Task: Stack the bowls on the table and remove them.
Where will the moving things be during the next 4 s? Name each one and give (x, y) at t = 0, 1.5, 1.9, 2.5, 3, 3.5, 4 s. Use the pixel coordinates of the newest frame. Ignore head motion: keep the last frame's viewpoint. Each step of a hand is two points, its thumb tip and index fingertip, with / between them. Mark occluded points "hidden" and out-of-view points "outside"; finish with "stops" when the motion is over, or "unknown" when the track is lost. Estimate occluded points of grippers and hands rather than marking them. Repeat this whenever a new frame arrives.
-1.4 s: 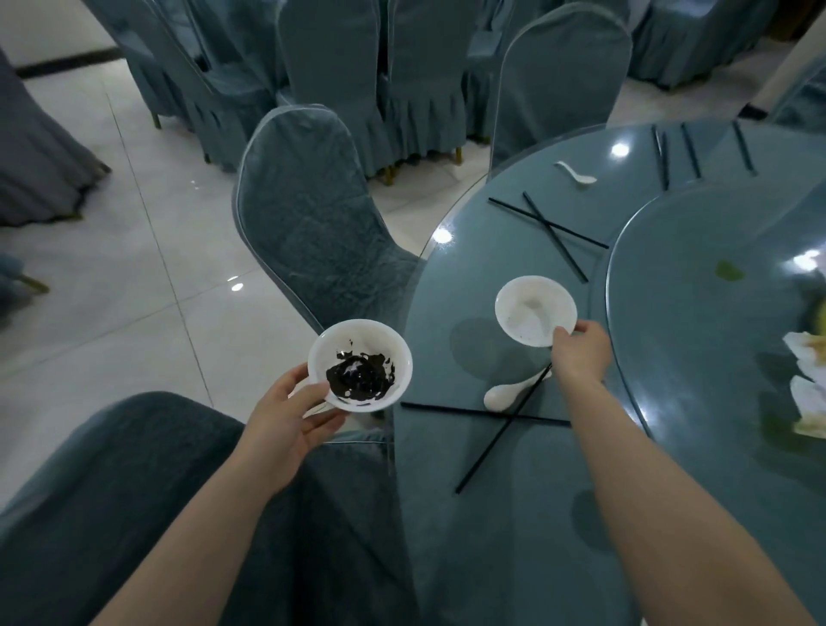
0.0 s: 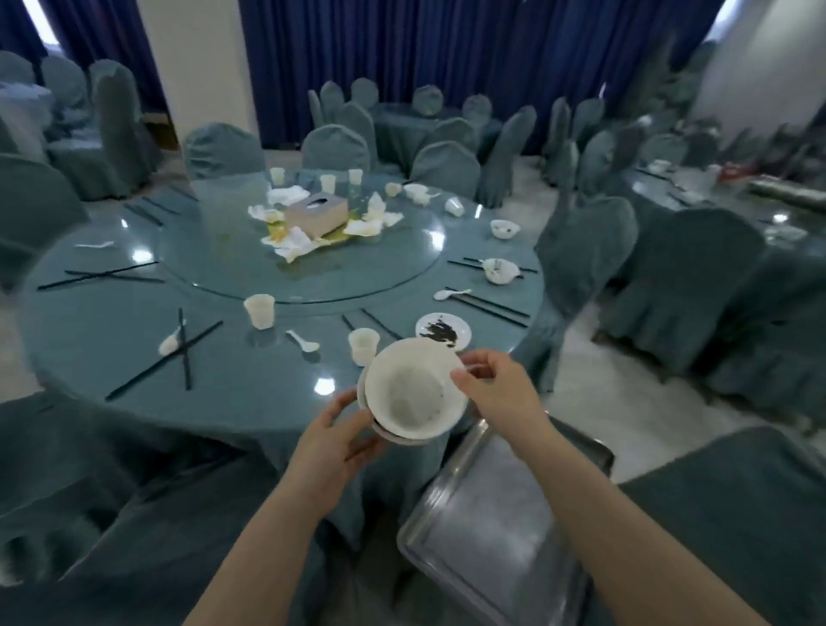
empty white bowl: (416, 386) outside outside (724, 267) (628, 241) (531, 243) (506, 264)
left hand: (375, 409)/(367, 388) outside outside (720, 274)/(716, 271) (633, 252)/(628, 248) (537, 253)/(536, 250) (517, 274)/(517, 267)
right hand: (451, 369)/(458, 362) outside outside (811, 281)/(805, 278) (664, 236)/(662, 234) (551, 232)/(549, 230) (503, 270)/(491, 271)

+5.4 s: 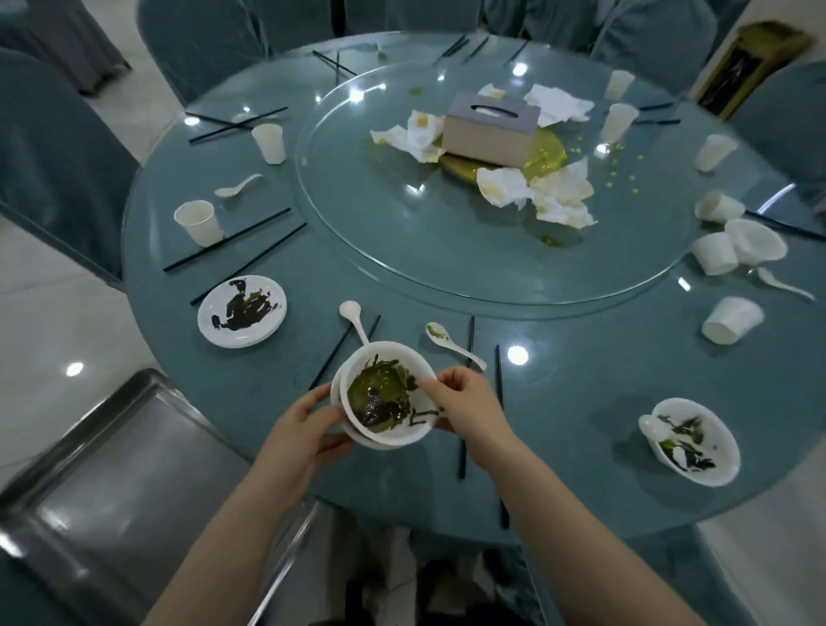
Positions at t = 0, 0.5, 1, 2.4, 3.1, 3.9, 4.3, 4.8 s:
white bowl with green sauce: (388, 392) (509, 424) (528, 398) (506, 404) hidden hidden hidden hidden
white bowl with leafy scraps: (693, 441) (693, 441) (693, 441) (595, 392) (578, 566) hidden outside outside
white soup spoon with food stain: (659, 431) (659, 431) (649, 428) hidden (571, 385) stops
left hand: (352, 403)/(351, 383) (484, 429)/(485, 399) (507, 399)/(509, 381) (485, 413)/(482, 385) (540, 530)/(559, 526) unknown
right hand: (422, 379)/(427, 389) (545, 433)/(544, 423) (675, 438)/(666, 437) (615, 437)/(602, 462) (611, 607)/(613, 592) unknown

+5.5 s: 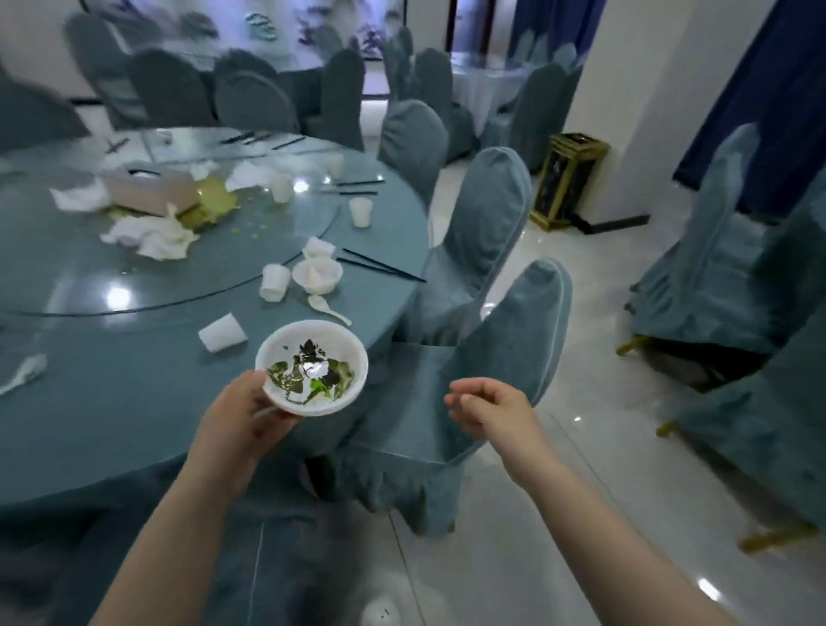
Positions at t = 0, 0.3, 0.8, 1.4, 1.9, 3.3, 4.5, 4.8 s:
white bowl with leafy scraps: (311, 368) (273, 297) (253, 275) (221, 302) (218, 308) hidden hidden hidden
empty white bowl: (318, 275) (318, 275) (318, 275) (318, 275) (318, 275) (187, 319) outside hidden
white soup spoon: (314, 272) (314, 272) (314, 272) (313, 266) (275, 310) hidden hidden hidden
left hand: (275, 375)/(288, 378) (234, 308)/(248, 305) (217, 287)/(232, 282) (188, 315)/(202, 310) (185, 322)/(198, 316) (156, 316)/(158, 308) unknown
right hand: (465, 400)/(451, 392) (395, 315)/(382, 308) (344, 272)/(334, 271) (311, 276)/(308, 279) (271, 306)/(286, 308) (222, 295)/(216, 290) outside unknown

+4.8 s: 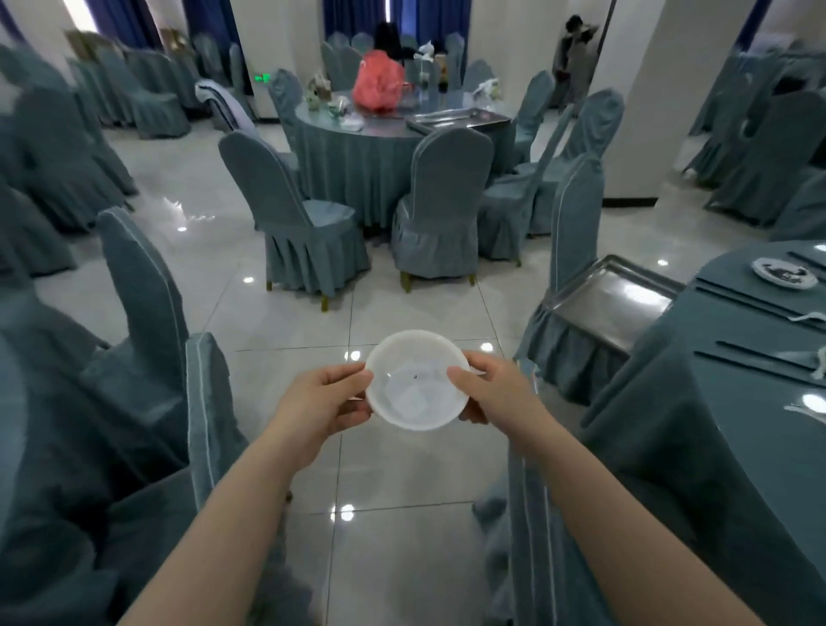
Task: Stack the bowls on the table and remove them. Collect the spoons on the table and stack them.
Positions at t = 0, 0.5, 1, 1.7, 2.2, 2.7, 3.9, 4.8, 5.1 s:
empty white bowl: (417, 379) (360, 309) (451, 247) (599, 239) (715, 259) (824, 292) outside stops
white soup spoon: (809, 316) (809, 316) (809, 316) (809, 316) (809, 316) hidden (818, 304) outside outside
white soup spoon with green stain: (818, 363) (818, 363) (818, 363) (818, 363) (818, 363) (818, 363) (818, 363) outside outside
left hand: (368, 372)/(372, 367) (325, 307)/(332, 305) (420, 241)/(431, 236) (572, 217)/(582, 218) (671, 218)/(683, 218) (743, 241)/(755, 241) (737, 280)/(755, 263) (772, 310)/(795, 309) (757, 339)/(799, 338)
right hand: (450, 369)/(438, 360) (389, 285)/(380, 305) (472, 253)/(468, 244) (611, 242)/(615, 235) (726, 262)/(733, 256) (825, 301)/outside (810, 309)/(822, 308) outside outside

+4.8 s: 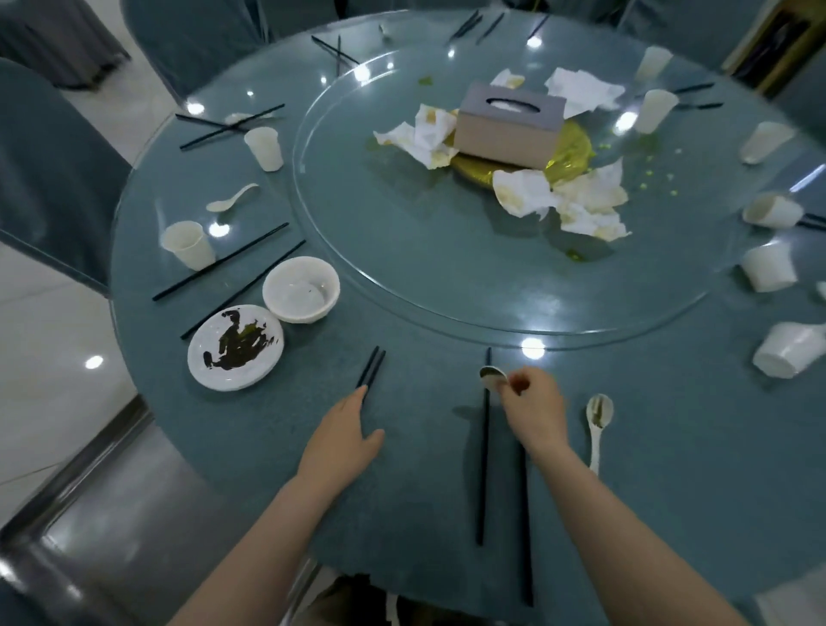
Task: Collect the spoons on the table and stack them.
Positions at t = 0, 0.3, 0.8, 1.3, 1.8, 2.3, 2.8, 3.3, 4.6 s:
white soup spoon: (494, 381) (603, 435) (596, 453) outside outside hidden outside outside outside
white soup spoon with green stain: (493, 377) (604, 422) (594, 440) hidden hidden hidden hidden hidden hidden
white soup spoon with food stain: (598, 426) (598, 426) (592, 462) hidden hidden hidden hidden hidden hidden
left hand: (383, 426)/(361, 380) (440, 459)/(415, 391) (446, 445)/(435, 404) outside outside unknown
right hand: (497, 379)/(504, 389) (602, 416)/(618, 421) (589, 430)/(601, 441) outside outside unknown

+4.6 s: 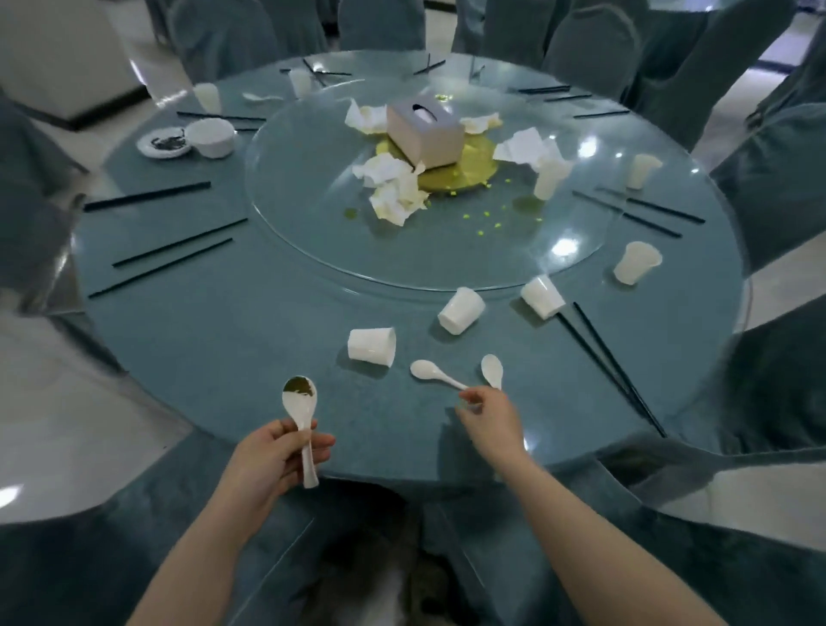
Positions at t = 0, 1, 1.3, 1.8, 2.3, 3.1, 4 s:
white soup spoon: (302, 418) (341, 409) (322, 406) (309, 404) (456, 432) outside hidden
white soup spoon: (435, 374) (491, 381) (498, 370) (494, 384) (611, 438) outside outside
white soup spoon: (492, 372) (492, 372) (498, 374) (494, 388) (608, 442) outside outside
left hand: (305, 432)/(315, 426) (345, 423)/(355, 417) (326, 421)/(337, 415) (311, 420)/(322, 414) (460, 447)/(465, 444) outside outside
right hand: (461, 409)/(460, 398) (503, 395)/(509, 396) (504, 389)/(508, 400) (496, 405)/(501, 415) (603, 470)/(615, 483) outside outside

